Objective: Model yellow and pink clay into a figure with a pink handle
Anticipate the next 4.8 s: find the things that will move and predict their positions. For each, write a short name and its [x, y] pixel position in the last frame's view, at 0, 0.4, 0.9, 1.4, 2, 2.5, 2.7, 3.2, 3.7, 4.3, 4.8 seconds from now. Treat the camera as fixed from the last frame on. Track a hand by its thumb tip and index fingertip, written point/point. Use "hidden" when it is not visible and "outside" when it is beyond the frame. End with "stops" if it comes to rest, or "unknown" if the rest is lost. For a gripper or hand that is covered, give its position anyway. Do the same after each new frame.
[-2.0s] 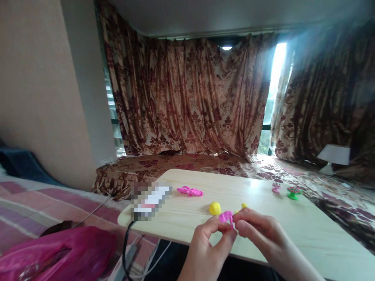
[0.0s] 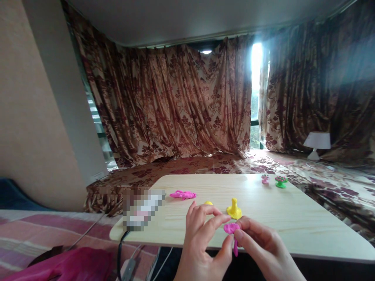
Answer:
small pink clay piece: [232, 229] [232, 231] [232, 230] [233, 232] [236, 219] [238, 216] [236, 225] [237, 229] [239, 233] [238, 240] [237, 238]
left hand: [223, 234]/[232, 221] [222, 232]/[234, 222] [224, 235]/[230, 221] [224, 228]/[226, 234] [233, 215]/[234, 221] [237, 216]/[240, 218] [236, 222]/[239, 230] [239, 226]/[246, 229] [240, 230]/[245, 235] [241, 230]/[246, 241] [239, 229]/[245, 238]
right hand: [235, 230]/[233, 242] [235, 232]/[235, 247] [236, 230]/[235, 245] [234, 233]/[235, 242] [244, 218]/[239, 221] [242, 221]/[236, 221] [246, 223]/[239, 214] [241, 228]/[235, 226] [242, 230]/[238, 233] [246, 231]/[234, 231] [247, 228]/[236, 224]

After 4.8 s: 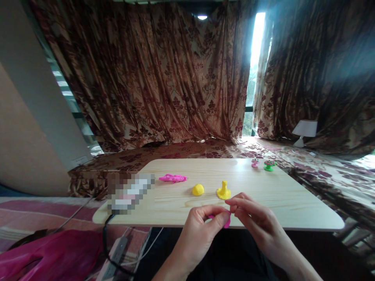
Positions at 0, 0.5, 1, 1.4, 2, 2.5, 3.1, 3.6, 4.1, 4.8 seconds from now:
small pink clay piece: [227, 220] [226, 214] [226, 208] [227, 209] [227, 215] [227, 215] [222, 208] [225, 212] stops
left hand: [229, 211]/[234, 220] [229, 209]/[232, 210] [225, 206]/[227, 203] [229, 209]/[231, 208] [228, 211]/[231, 212] [228, 209]/[232, 210] [221, 209]/[223, 206] [225, 210]/[228, 213] stops
right hand: [238, 210]/[226, 207] [238, 208]/[230, 206] [229, 209]/[229, 208] [231, 212]/[226, 212] [239, 203]/[220, 204] [241, 204]/[218, 207] [230, 208]/[226, 212] [230, 207]/[230, 219] [229, 214]/[225, 217] [233, 217]/[218, 211]

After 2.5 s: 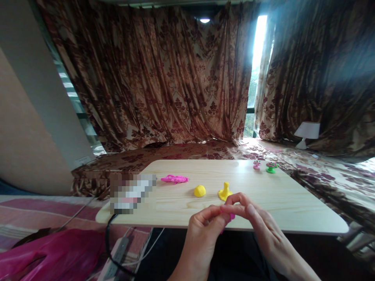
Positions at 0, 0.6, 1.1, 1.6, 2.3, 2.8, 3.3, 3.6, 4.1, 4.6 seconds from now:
small pink clay piece: [231, 216] [225, 209] [228, 214] [226, 215] [227, 216] [230, 223] [232, 223] [230, 211] [229, 212] [227, 212]
left hand: [232, 210]/[236, 211] [224, 210]/[226, 208] [228, 211]/[231, 215] [229, 214]/[232, 216] [230, 213]/[232, 214] [230, 214]/[235, 211] [232, 214]/[234, 211] [229, 210]/[230, 207] [231, 213]/[233, 217] [231, 214]/[232, 213]
right hand: [245, 206]/[222, 208] [234, 209]/[230, 214] [234, 209]/[234, 220] [232, 215]/[229, 218] [237, 218]/[222, 212] [236, 219]/[222, 213] [238, 214]/[226, 214] [233, 213]/[230, 209] [232, 210]/[230, 215] [232, 213]/[230, 218]

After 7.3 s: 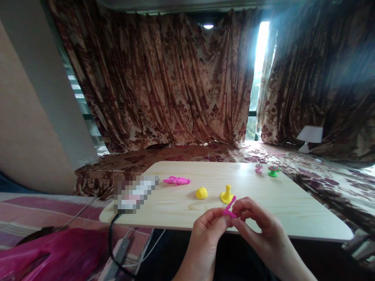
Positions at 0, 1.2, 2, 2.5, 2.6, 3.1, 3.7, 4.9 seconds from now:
left hand: [231, 215]/[233, 214] [230, 215]/[233, 212] [228, 213]/[238, 214] [231, 214]/[239, 215] [232, 215]/[240, 215] [229, 214]/[234, 217] [234, 219]/[242, 218] [229, 212]/[235, 216]
right hand: [235, 219]/[234, 216] [242, 224]/[238, 214] [237, 225]/[228, 213] [237, 226]/[227, 218] [236, 226]/[226, 217] [242, 221]/[239, 219] [237, 217]/[237, 224] [241, 212]/[238, 211]

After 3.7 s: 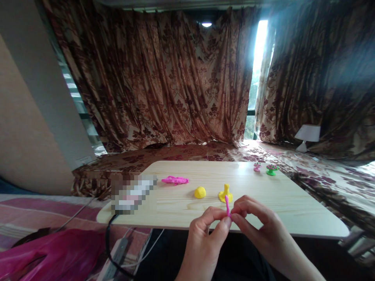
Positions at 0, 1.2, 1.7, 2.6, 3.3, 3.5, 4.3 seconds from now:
left hand: [231, 218]/[238, 216] [226, 211]/[232, 214] [225, 212]/[230, 219] [224, 210]/[228, 220] stops
right hand: [234, 216]/[234, 223] [238, 211]/[235, 210] [234, 218]/[231, 223] [236, 218]/[233, 214] [237, 219]/[230, 211] [237, 219]/[231, 216] [239, 222]/[233, 210]

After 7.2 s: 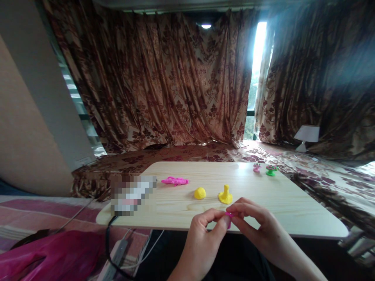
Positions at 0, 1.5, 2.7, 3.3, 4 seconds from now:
small pink clay piece: [229, 216] [219, 176] [200, 176] [193, 187] [198, 186]
yellow clay dome: [200, 194] [200, 194] hidden [187, 202] [192, 209]
left hand: [229, 216]/[237, 218] [220, 173]/[220, 170] unknown
right hand: [233, 219]/[229, 220] [220, 174]/[218, 172] [202, 173]/[200, 171] [195, 182]/[194, 182] [202, 185]/[202, 179]

